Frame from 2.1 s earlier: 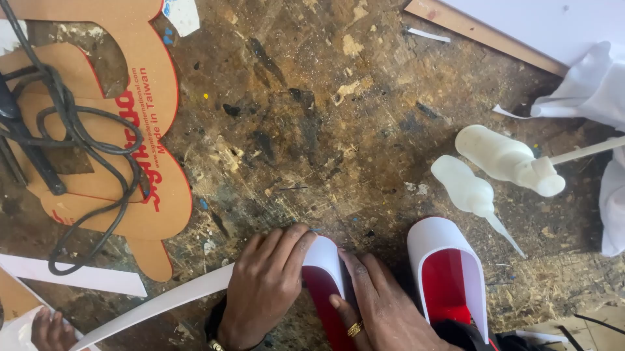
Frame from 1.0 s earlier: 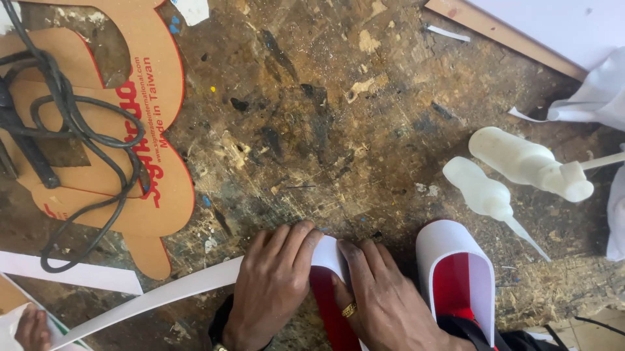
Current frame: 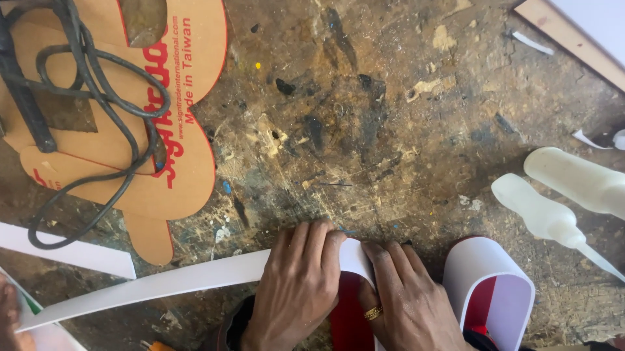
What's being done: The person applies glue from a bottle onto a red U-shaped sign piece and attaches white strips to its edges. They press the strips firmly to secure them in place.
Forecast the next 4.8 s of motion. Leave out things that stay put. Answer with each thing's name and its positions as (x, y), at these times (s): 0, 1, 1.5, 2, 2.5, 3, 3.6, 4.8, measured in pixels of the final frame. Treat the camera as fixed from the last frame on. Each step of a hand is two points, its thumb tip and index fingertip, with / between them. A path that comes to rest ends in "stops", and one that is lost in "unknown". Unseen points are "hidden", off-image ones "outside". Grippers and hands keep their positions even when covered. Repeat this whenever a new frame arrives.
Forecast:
red U-shaped sign piece: (352, 327) outside outside outside outside outside outside outside
long white edging strip: (239, 268) (238, 282) (238, 287) (244, 282) (242, 289) (246, 286) (243, 289) (237, 283)
white glue squeeze bottle: (537, 211) (537, 211) (537, 211) (515, 226) outside (346, 333) (344, 326) (339, 327)
left hand: (340, 242)/(337, 238) (325, 245)/(335, 253) (328, 244)/(332, 253) (319, 243)/(336, 249) (333, 247)/(337, 255) (336, 244)/(335, 255) (336, 249)/(332, 262) (333, 243)/(331, 257)
right hand: (373, 287)/(369, 251) (366, 275)/(360, 246) outside (500, 247)/(542, 250) outside (346, 331)/outside (346, 329)/(327, 345) (339, 339)/(312, 337)

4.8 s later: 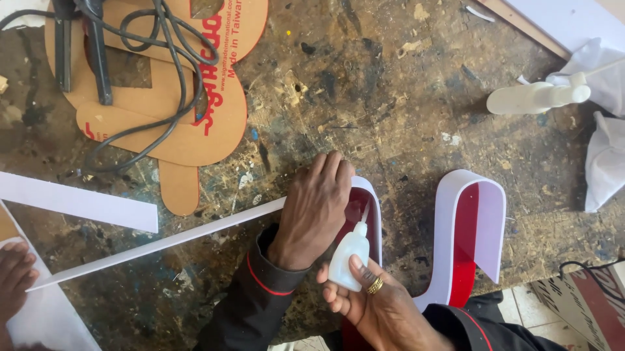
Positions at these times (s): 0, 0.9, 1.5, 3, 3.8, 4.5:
white glue squeeze bottle: (350, 258) (352, 244) (426, 249) (425, 146) stops
cream spray bottle with long nozzle: (530, 98) (530, 98) (530, 98) (397, 293) (405, 271) (573, 105)
left hand: (346, 173)/(344, 186) (346, 175)/(345, 184) (338, 172)/(343, 183) (335, 174)/(344, 185) (332, 177)/(343, 183) (338, 182)/(345, 175)
right hand: (352, 256)/(327, 263) (357, 238)/(340, 252) (424, 274)/(406, 252) (375, 268)/(415, 290) (380, 282)/(390, 281) (513, 212)/(540, 219)

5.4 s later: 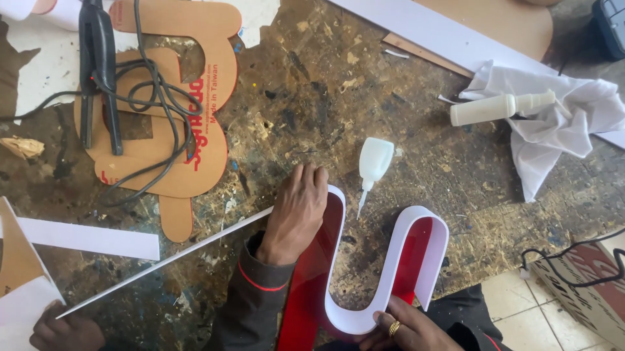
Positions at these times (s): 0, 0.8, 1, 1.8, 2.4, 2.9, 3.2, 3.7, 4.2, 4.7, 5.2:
red U-shaped sign piece: (312, 288) (330, 281) (346, 268) (354, 234) (354, 221) (358, 221) (359, 218) (361, 220) (356, 227) (348, 239) (354, 227)
long white edging strip: (256, 216) (285, 203) (292, 203) (279, 210) (281, 218) (287, 231) (290, 232) (292, 233) (287, 239) (269, 251) (281, 257)
left hand: (319, 188)/(323, 185) (352, 188)/(353, 188) (360, 189)/(357, 192) (340, 185)/(341, 179) (335, 172)/(337, 177) (334, 173)/(338, 180) (332, 176)/(339, 182) (331, 176)/(338, 180) (329, 188)/(333, 193) (321, 217)/(316, 216) (318, 209)/(327, 209)

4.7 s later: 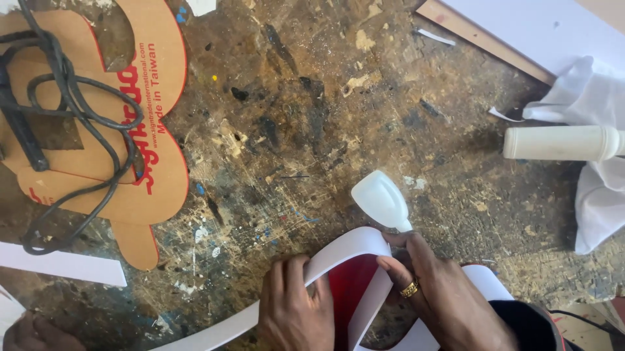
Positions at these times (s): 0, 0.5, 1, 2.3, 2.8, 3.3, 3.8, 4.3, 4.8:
red U-shaped sign piece: (347, 297) (355, 283) (359, 281) (343, 309) (346, 272) (346, 279) stops
long white edging strip: (249, 317) (264, 324) (269, 322) (253, 301) (257, 270) (262, 275) stops
left hand: (314, 262)/(308, 262) (311, 264)/(322, 256) (313, 259)/(325, 256) (339, 241)/(338, 244) (333, 228)/(331, 235) (335, 226)/(333, 245) (338, 223)/(334, 241) (336, 222)/(334, 235) (332, 219)/(335, 237)
right hand: (382, 263)/(384, 244) (389, 267)/(389, 245) (393, 266)/(381, 228) (407, 275)/(390, 241) (405, 264)/(397, 234) (407, 266)/(398, 238) (408, 268)/(401, 241) stops

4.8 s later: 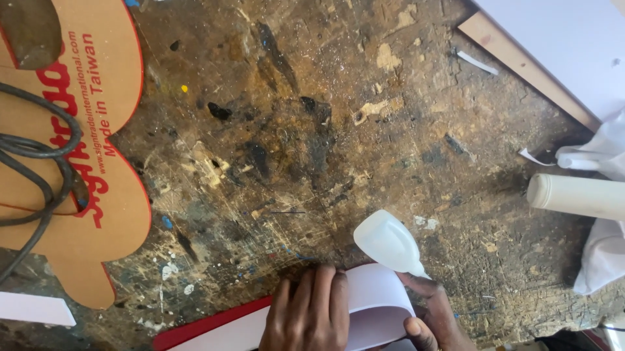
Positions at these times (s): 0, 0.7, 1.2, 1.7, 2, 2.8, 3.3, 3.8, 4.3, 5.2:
red U-shaped sign piece: (347, 331) (325, 350) outside outside (319, 349) outside outside outside outside (311, 336)
long white edging strip: (249, 331) (247, 346) (250, 346) (250, 336) (255, 333) (255, 334) (252, 340) (251, 340) outside (253, 340)
white glue squeeze bottle: (389, 242) (389, 242) (382, 229) outside outside (401, 348) outside (485, 210) stops
left hand: (336, 270)/(337, 288) (343, 279)/(335, 276) (346, 278)/(339, 276) (346, 274)/(336, 268) (346, 274)/(339, 265) (341, 283)/(342, 264) (341, 282)/(340, 280) (340, 278)/(342, 272) (342, 282)/(340, 275) (341, 284)/(338, 286)
right hand: (413, 311)/(401, 270) outside/(432, 320) (369, 258)/(394, 229) outside outside outside outside (476, 269)/(538, 257) (395, 323)/(392, 298) (396, 306)/(392, 266)

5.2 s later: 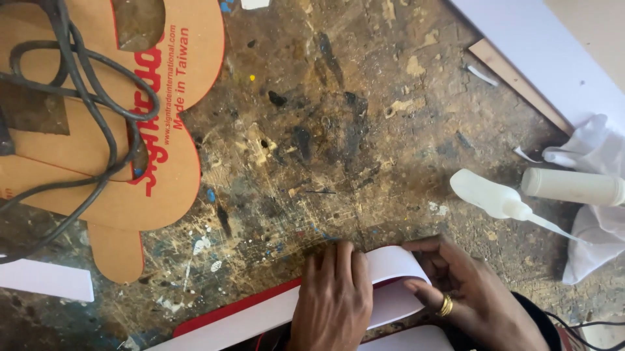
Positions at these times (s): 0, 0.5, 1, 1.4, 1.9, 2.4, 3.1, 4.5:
red U-shaped sign piece: (327, 312) (329, 312) (332, 313) (334, 309) (335, 311) (339, 340) (342, 345) (317, 309)
long white edging strip: (271, 312) (272, 306) (278, 307) (277, 307) (279, 305) (275, 329) outside (259, 313)
left hand: (358, 263)/(355, 266) (360, 261)/(354, 264) (359, 262)/(354, 270) (357, 262)/(354, 265) (359, 261)/(355, 270) (363, 263)/(359, 270) (363, 271)/(360, 271) (334, 266)/(332, 268)
right hand: (409, 285)/(404, 253) (416, 285)/(407, 256) (419, 287)/(407, 255) (399, 289)/(405, 253) (399, 282)/(406, 258) (407, 302)/(408, 288) (388, 288)/(392, 293) (404, 281)/(389, 249)

